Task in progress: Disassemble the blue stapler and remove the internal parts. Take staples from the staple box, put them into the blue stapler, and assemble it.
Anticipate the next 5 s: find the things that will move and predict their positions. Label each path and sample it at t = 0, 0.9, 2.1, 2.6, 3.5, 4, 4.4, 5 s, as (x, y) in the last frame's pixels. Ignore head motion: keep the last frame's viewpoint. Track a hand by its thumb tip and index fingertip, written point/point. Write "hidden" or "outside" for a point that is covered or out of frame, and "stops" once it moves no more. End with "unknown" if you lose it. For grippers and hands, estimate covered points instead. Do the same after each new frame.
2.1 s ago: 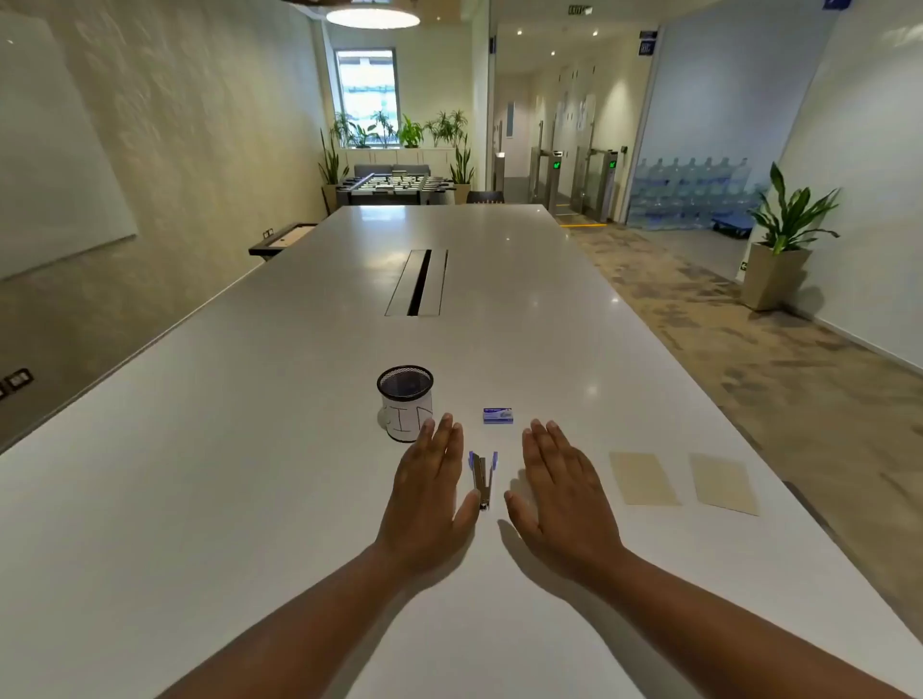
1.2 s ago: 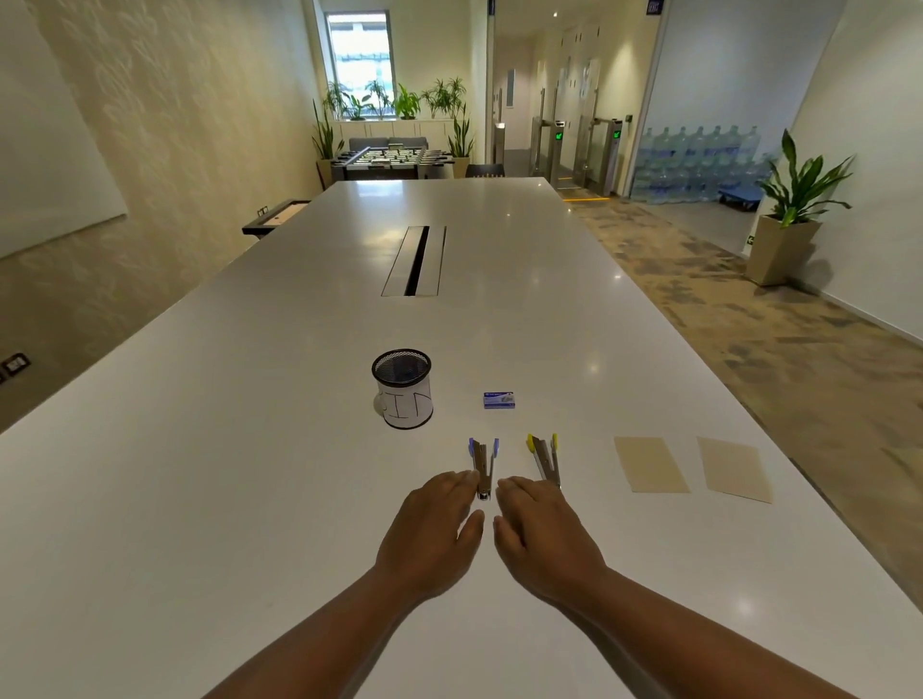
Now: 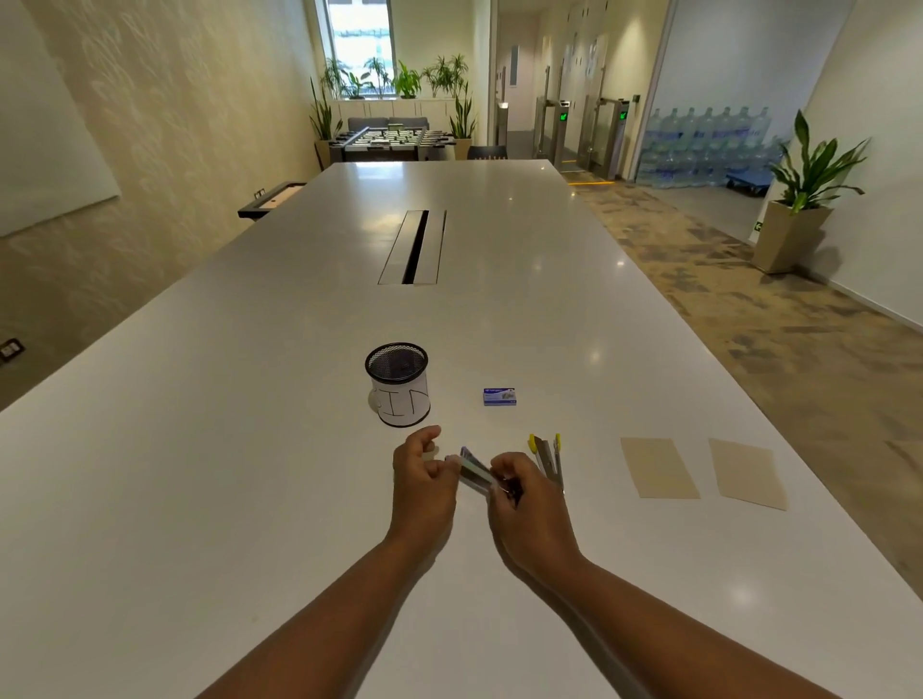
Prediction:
blue stapler: (485, 476) (486, 488) (502, 487) (502, 484) (497, 502) (497, 501) (497, 512) (498, 515)
left hand: (453, 460)/(443, 431) (477, 473)/(472, 454) (466, 441)/(481, 463) (461, 443)/(477, 444) (479, 451)/(481, 443) (487, 451)/(487, 439) (480, 444)/(480, 424) (493, 400)/(487, 376)
right hand: (497, 486)/(490, 471) (469, 488)/(470, 484) (503, 463)/(505, 481) (499, 471)/(510, 481) (503, 528)/(500, 538) (500, 536)/(504, 542) (512, 476)/(513, 467) (529, 402)/(526, 387)

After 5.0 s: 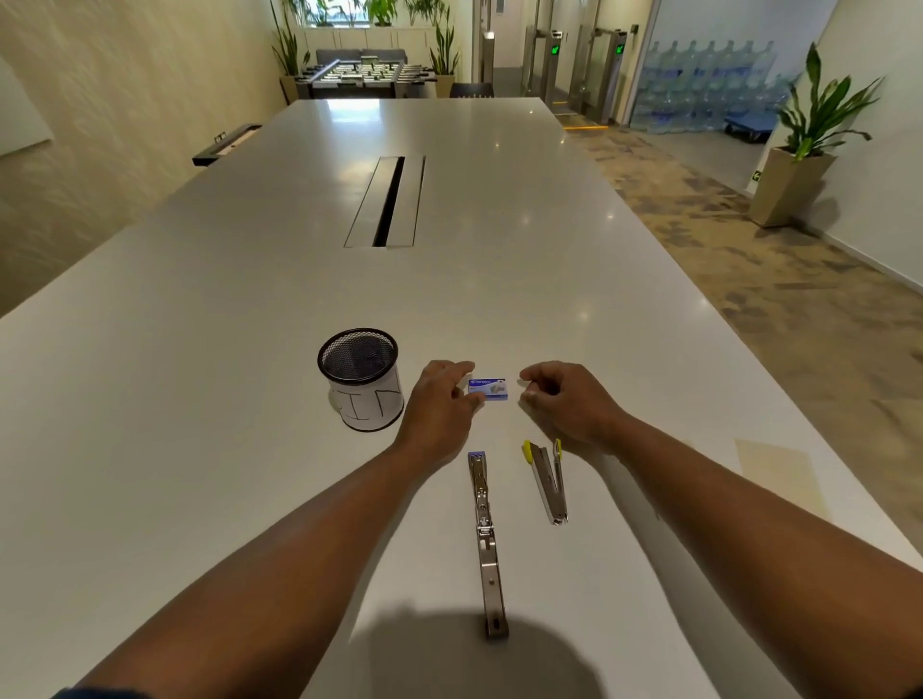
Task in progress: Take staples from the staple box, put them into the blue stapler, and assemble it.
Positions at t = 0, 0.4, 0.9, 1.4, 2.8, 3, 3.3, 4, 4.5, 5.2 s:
strip of staples: hidden hidden hidden hidden (539, 370) (527, 390) (508, 421) stops
left hand: (480, 394)/(472, 364) (495, 394)/(490, 378) (490, 393)/(490, 383) (490, 394)/(489, 383) (492, 394)/(489, 382) (491, 395)/(489, 381) (493, 396)/(488, 380) (492, 395)/(488, 380) (492, 394)/(490, 383) (487, 396)/(479, 368)
right hand: (523, 397)/(519, 378) (502, 402)/(502, 377) (504, 398)/(501, 378) (523, 384)/(510, 387) (522, 380)/(517, 385) (524, 404)/(517, 405) (507, 420)/(505, 415) (519, 381)/(516, 381) (506, 384)/(508, 383) (518, 421)/(507, 409)

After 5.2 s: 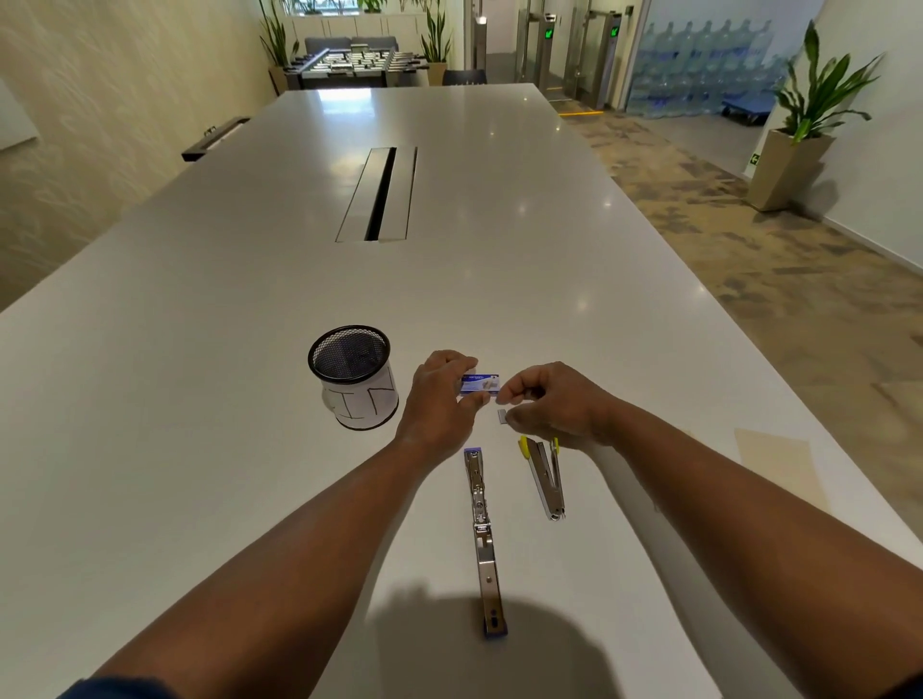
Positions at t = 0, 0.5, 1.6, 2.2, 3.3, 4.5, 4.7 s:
left hand: (482, 391)/(473, 363) (473, 400)/(475, 382) (451, 461)/(460, 463) (450, 454)/(454, 465) (452, 456)/(456, 479) (464, 475)/(476, 468) (468, 480)/(477, 473)
right hand: (513, 417)/(502, 404) (495, 429)/(503, 414) (473, 475)/(467, 449) (469, 518)/(468, 488) (470, 492)/(466, 507) (472, 527)/(476, 524) (472, 525)/(476, 523)

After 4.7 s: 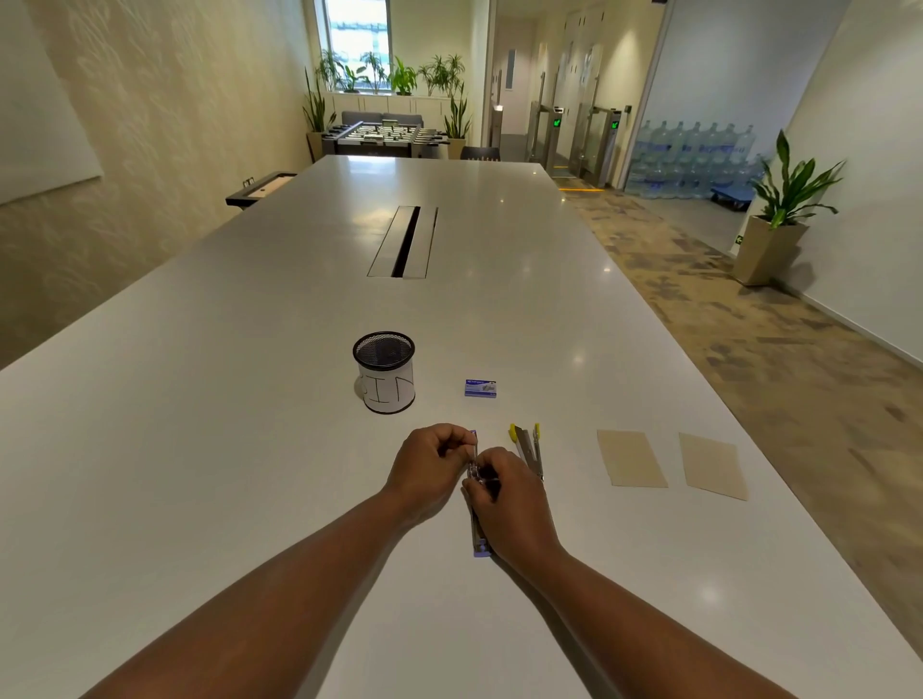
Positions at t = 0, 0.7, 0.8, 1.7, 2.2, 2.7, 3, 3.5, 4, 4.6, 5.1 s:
blue stapler: (476, 494) (478, 495) (478, 495) (477, 495) (475, 495) (476, 494) (475, 493) (474, 484) (479, 451) stops
left hand: (468, 451)/(476, 445) (468, 457)/(476, 447) (469, 458)/(475, 437) (471, 443)/(470, 440) (468, 442)/(471, 441) (474, 449)/(472, 443) (474, 448)/(473, 442) (470, 441)/(472, 437) (465, 443)/(469, 446) (463, 401)/(460, 451) (467, 402)/(467, 445)
right hand: (470, 481)/(474, 476) (471, 478)/(473, 473) (472, 479)/(472, 473) (484, 461)/(478, 473) (466, 454)/(470, 472) (454, 481)/(470, 437) (454, 490)/(471, 441) (464, 507)/(476, 450) (475, 450)/(484, 414) (487, 466)/(476, 447) (482, 462)/(472, 464)

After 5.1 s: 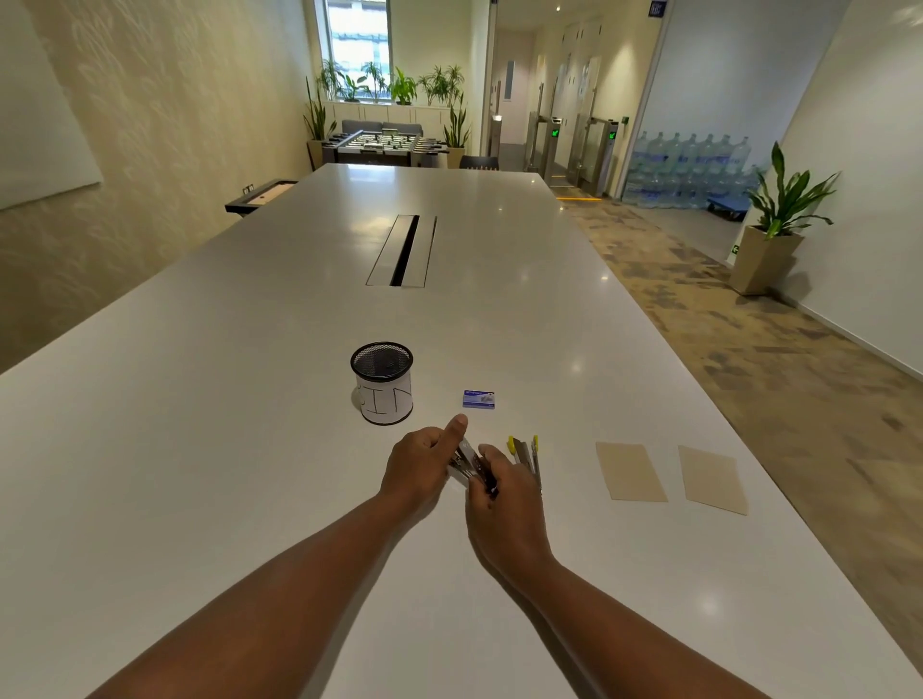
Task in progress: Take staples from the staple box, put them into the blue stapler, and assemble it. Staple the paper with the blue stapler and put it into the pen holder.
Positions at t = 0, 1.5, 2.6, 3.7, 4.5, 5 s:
blue stapler: (475, 467) (449, 485) (451, 484) (584, 466) (710, 482) (720, 483)
left hand: (465, 415)/(465, 458) (453, 432)/(439, 459) (450, 431)/(444, 458) (527, 459)/(533, 473) (644, 499)/(625, 450) (644, 484)/(640, 468)
right hand: (480, 475)/(470, 477) (437, 483)/(458, 501) (437, 482)/(456, 499) (569, 478)/(580, 476) (691, 489)/(690, 490) (691, 490)/(695, 497)

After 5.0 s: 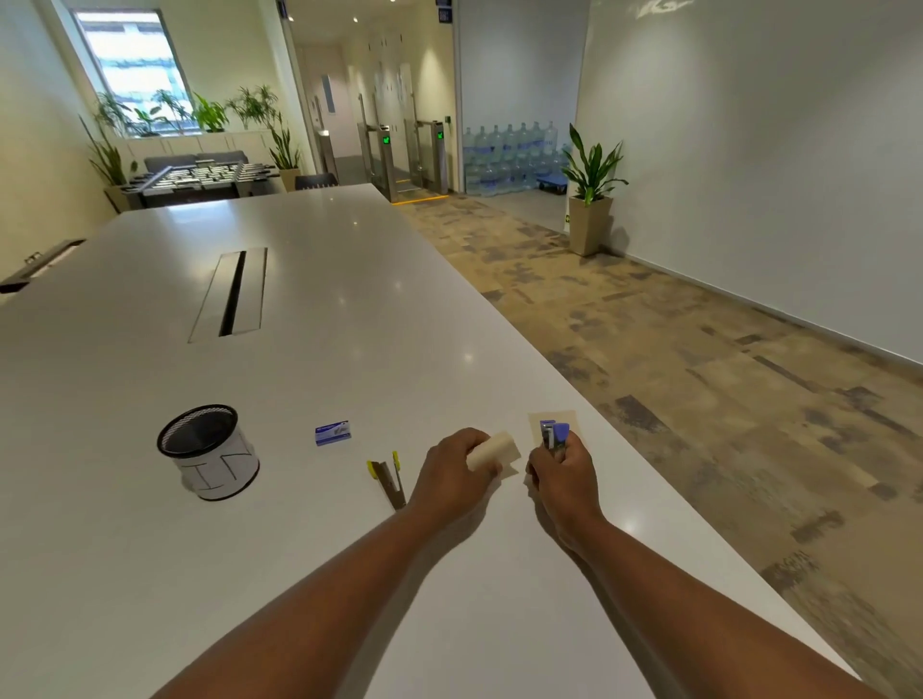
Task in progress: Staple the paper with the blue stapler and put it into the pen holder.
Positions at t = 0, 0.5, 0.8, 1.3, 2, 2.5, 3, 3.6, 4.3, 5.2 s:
blue stapler: (555, 440) (451, 441) (390, 452) (359, 460) (360, 452) (361, 454) (363, 456) (362, 461) (373, 462) (391, 455)
beige paper slip: (493, 453) (382, 452) (337, 467) (308, 491) (306, 489) (310, 490) (311, 497) (308, 512) (328, 504) (330, 490)
left hand: (495, 464)/(489, 450) (396, 458)/(387, 440) (352, 478)/(343, 456) (307, 459)/(313, 454) (307, 458)/(310, 450) (310, 458)/(312, 453) (305, 458)/(313, 463) (283, 450)/(291, 496) (303, 466)/(299, 502) (310, 484)/(296, 534)
right hand: (536, 454)/(540, 459) (413, 436)/(411, 447) (348, 458)/(356, 467) (314, 467)/(319, 479) (316, 471)/(322, 472) (320, 466)/(319, 471) (320, 464)/(315, 476) (320, 474)/(316, 480) (336, 470)/(327, 475) (353, 460)/(354, 472)

